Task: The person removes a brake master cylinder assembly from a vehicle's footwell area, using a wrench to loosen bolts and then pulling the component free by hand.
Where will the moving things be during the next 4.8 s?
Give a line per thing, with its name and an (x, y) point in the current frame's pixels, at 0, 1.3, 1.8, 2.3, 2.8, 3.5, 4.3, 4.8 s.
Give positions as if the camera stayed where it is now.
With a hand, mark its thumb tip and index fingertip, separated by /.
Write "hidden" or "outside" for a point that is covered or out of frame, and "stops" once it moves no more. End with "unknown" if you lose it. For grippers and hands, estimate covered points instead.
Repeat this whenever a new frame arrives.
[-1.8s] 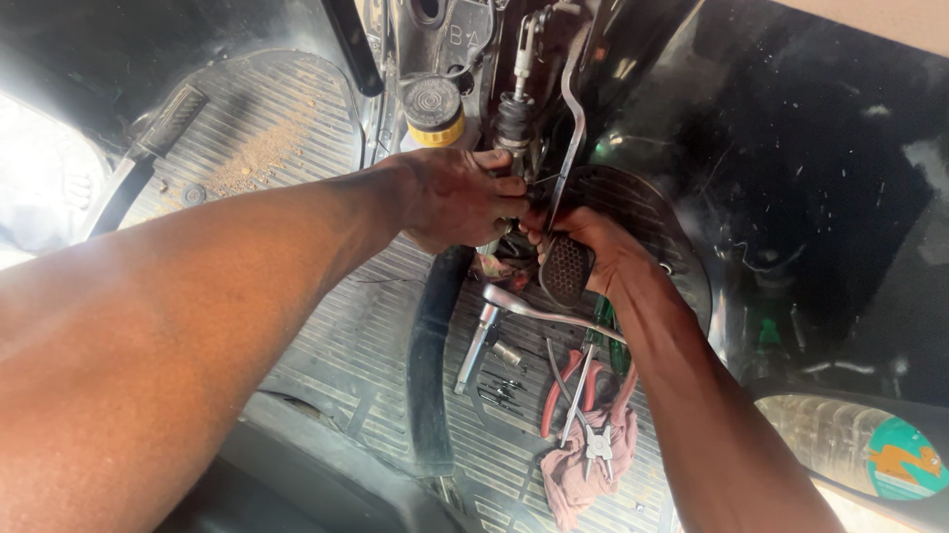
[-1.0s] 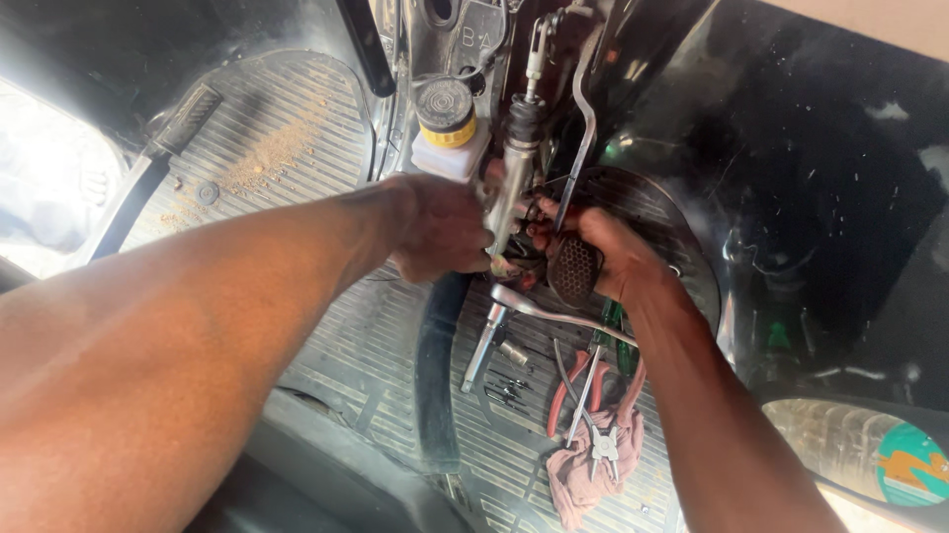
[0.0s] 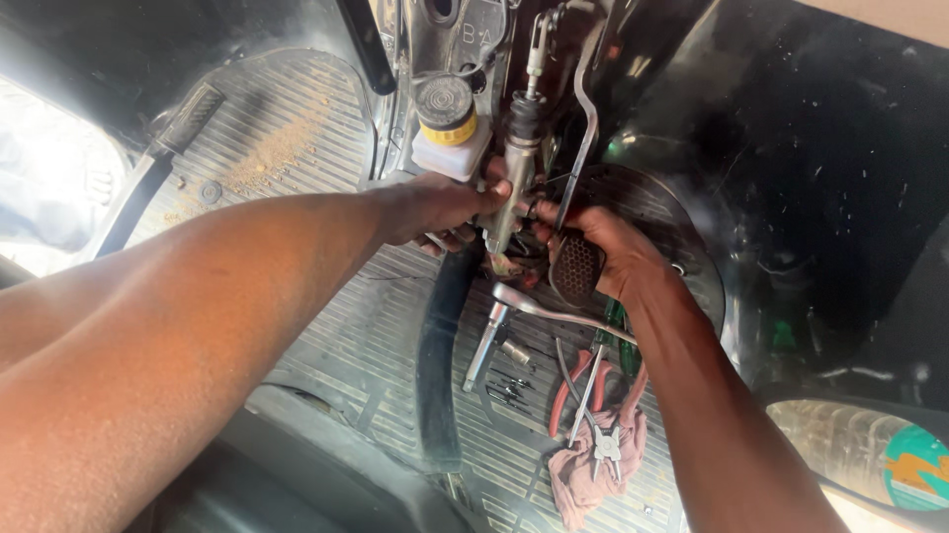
left hand: (510, 189)/(482, 226) (514, 188)/(473, 222) (512, 189)/(468, 231) stops

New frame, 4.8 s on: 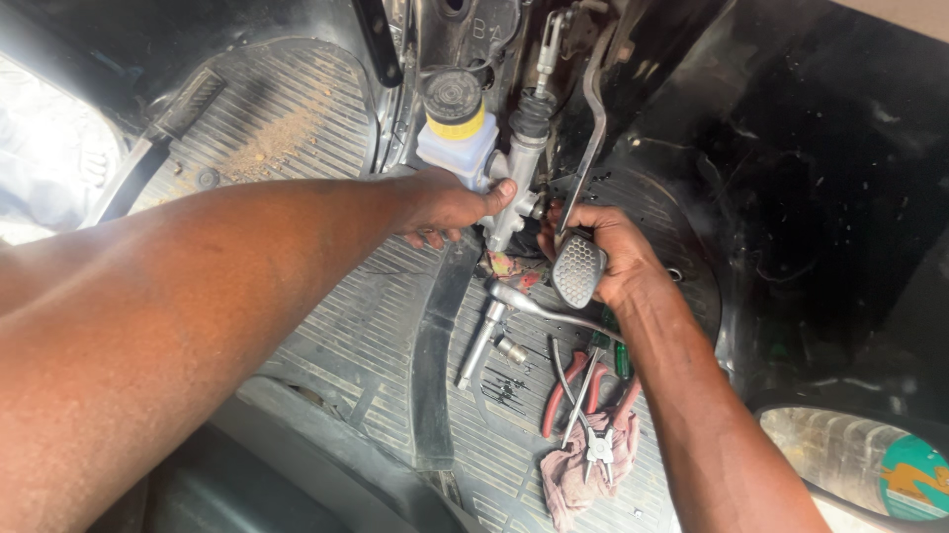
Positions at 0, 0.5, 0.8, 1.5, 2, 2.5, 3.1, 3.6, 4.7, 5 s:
pink cloth rag: (587, 466) (587, 466) (587, 466) (587, 466) (587, 466) (587, 466) (540, 459) (450, 305) (490, 318) (426, 369)
steel ring wrench: (672, 274) (671, 275) (674, 275) (665, 273) (608, 249) stops
left hand: (516, 186)/(468, 221) (516, 187)/(466, 222) (516, 187)/(467, 218) (516, 186)/(468, 221) (515, 186)/(468, 215) (514, 188)/(455, 221) (518, 201)/(440, 252) (503, 280)/(490, 302) (503, 279)/(505, 303) (451, 341)/(444, 334)
right hand: (558, 210)/(553, 209) (562, 216)/(557, 211) (559, 215)/(553, 208) (562, 210)/(554, 217) (567, 238)/(562, 237) (523, 298)/(531, 274) (545, 455)/(526, 438) (502, 283)/(490, 284) (499, 304)/(500, 304) (487, 354)/(517, 350)

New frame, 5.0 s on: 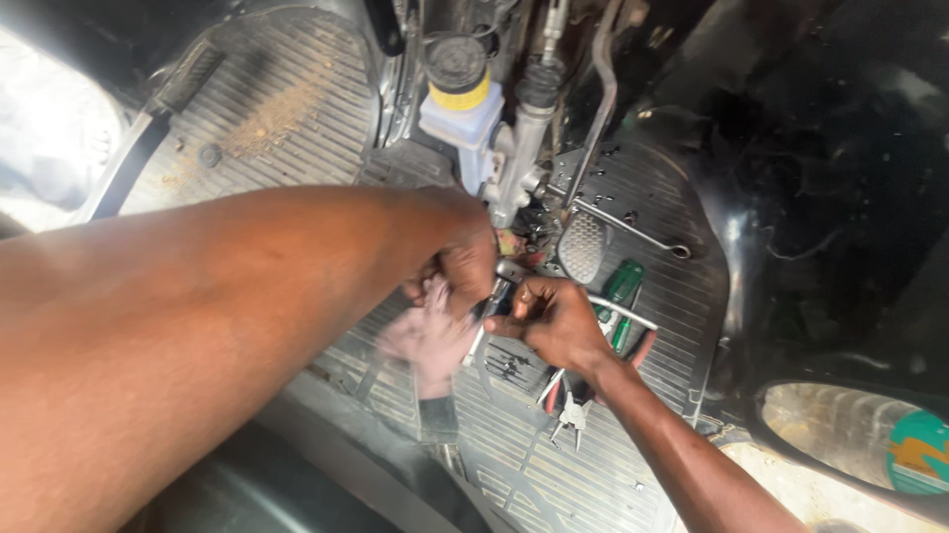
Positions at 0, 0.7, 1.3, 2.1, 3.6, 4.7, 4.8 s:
pink cloth rag: (430, 341) (483, 382) stops
steel ring wrench: (617, 221) (612, 218) (655, 181) (656, 149) (643, 143) (639, 256) (647, 284)
left hand: (455, 313)/(448, 306) (471, 279)/(480, 264) (461, 241)/(466, 224) (460, 240)/(465, 226) (468, 239)/(475, 225) stops
right hand: (492, 327)/(521, 323) (596, 234)/(590, 204) (604, 185)/(603, 177) (615, 158)/(619, 155) (615, 163)/(617, 150) (655, 270)/(651, 261) (654, 266)/(656, 254)

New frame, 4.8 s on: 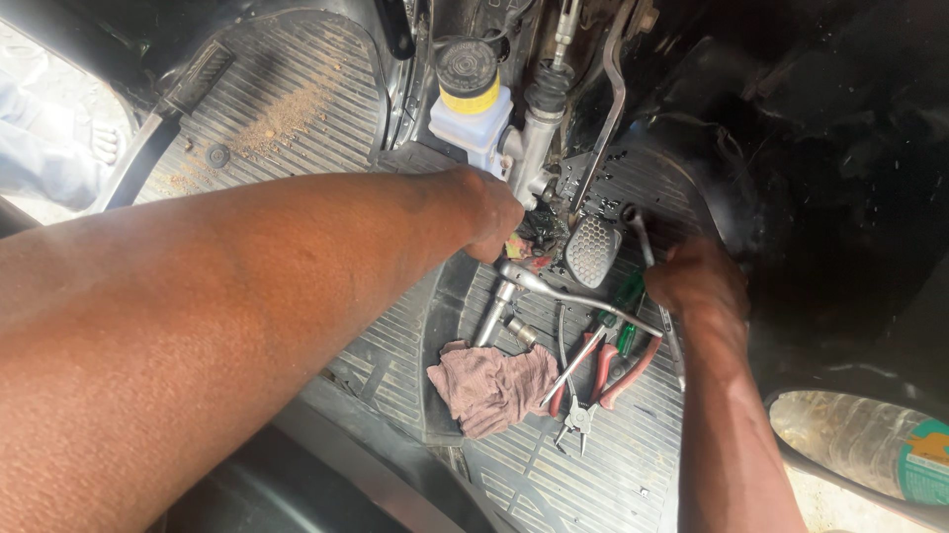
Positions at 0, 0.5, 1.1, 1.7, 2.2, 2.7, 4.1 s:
steel ring wrench: (658, 293) (655, 322) stops
right hand: (664, 275)/(666, 262) (557, 207)/(550, 204) (559, 199)/(549, 191) (556, 198)/(544, 191) (559, 201)/(549, 192) (556, 203)/(549, 194) (555, 196)/(543, 189)

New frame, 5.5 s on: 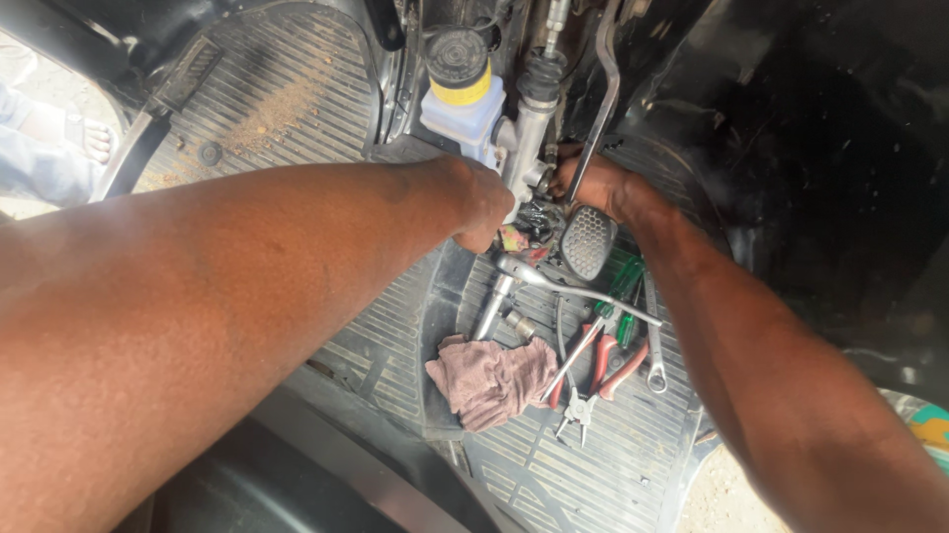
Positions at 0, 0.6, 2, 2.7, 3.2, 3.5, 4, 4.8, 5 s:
right hand: (553, 191)/(543, 182) (552, 189)/(550, 163) (551, 190)/(539, 178) (555, 183)/(559, 155) (552, 187)/(543, 174) (554, 187)/(547, 171) (551, 185)/(547, 175) (566, 180)/(561, 181) (565, 183)/(561, 183)

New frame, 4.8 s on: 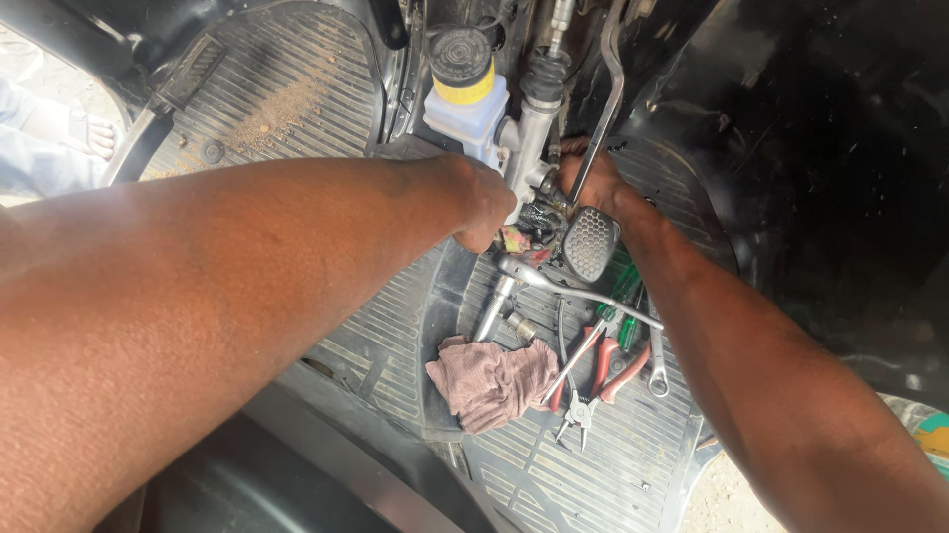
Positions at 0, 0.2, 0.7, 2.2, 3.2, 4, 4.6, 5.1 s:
ratchet handle with extension: (537, 280) (537, 280) (537, 280) (558, 261) (558, 264) (545, 261) (556, 269) (558, 253)
left hand: (463, 231)/(470, 220) (463, 229)/(470, 220) (463, 229)/(470, 220) (487, 288)/(487, 271) (477, 287)/(496, 241) (460, 266)/(456, 274) (483, 279)/(464, 272) (459, 273)/(466, 250)
right hand: (567, 182)/(563, 183) (567, 184)/(563, 184) (558, 168)/(540, 151) (581, 286)/(586, 268) (515, 318)/(503, 293) (531, 282)/(526, 259) (592, 286)/(598, 251) (570, 259)/(580, 241)

